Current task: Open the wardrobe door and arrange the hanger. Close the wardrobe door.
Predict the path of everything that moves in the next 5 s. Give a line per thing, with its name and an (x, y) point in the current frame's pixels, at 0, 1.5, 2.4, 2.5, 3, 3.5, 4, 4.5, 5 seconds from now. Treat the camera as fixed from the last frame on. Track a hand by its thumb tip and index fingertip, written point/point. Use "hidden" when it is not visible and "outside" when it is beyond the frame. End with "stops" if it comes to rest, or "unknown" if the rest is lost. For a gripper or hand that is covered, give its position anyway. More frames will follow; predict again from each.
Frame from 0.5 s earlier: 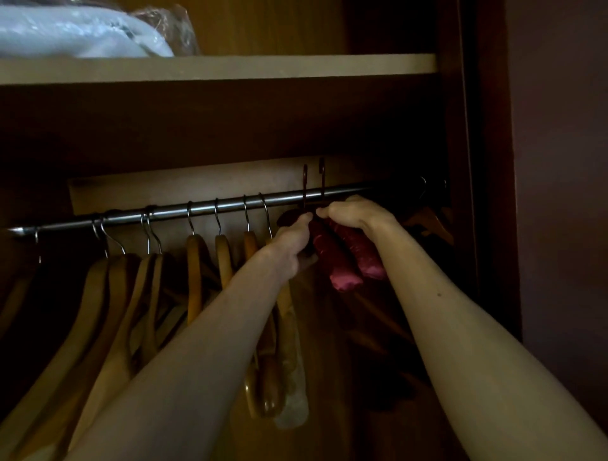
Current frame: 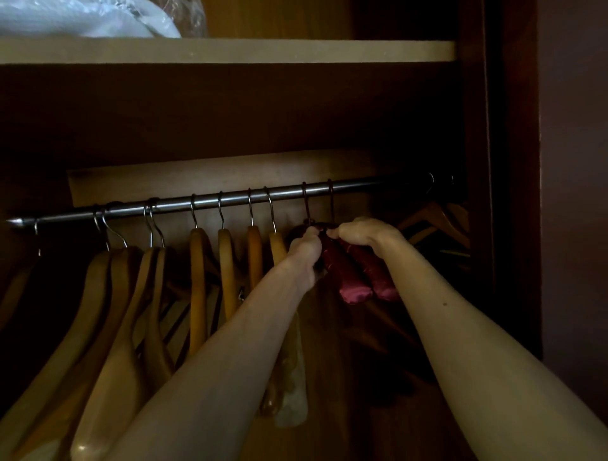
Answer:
red padded satin hanger: (333, 259) (336, 283) hidden hidden hidden hidden hidden hidden hidden
red padded satin hanger: (363, 257) (372, 281) hidden hidden hidden hidden hidden hidden hidden
dark red wooden sliding wardrobe door: (576, 228) (576, 228) (576, 228) (576, 228) outside outside outside outside outside
left hand: (317, 230)/(325, 237) outside outside outside outside outside outside outside outside
right hand: (328, 229)/(344, 230) outside outside outside outside outside outside outside outside

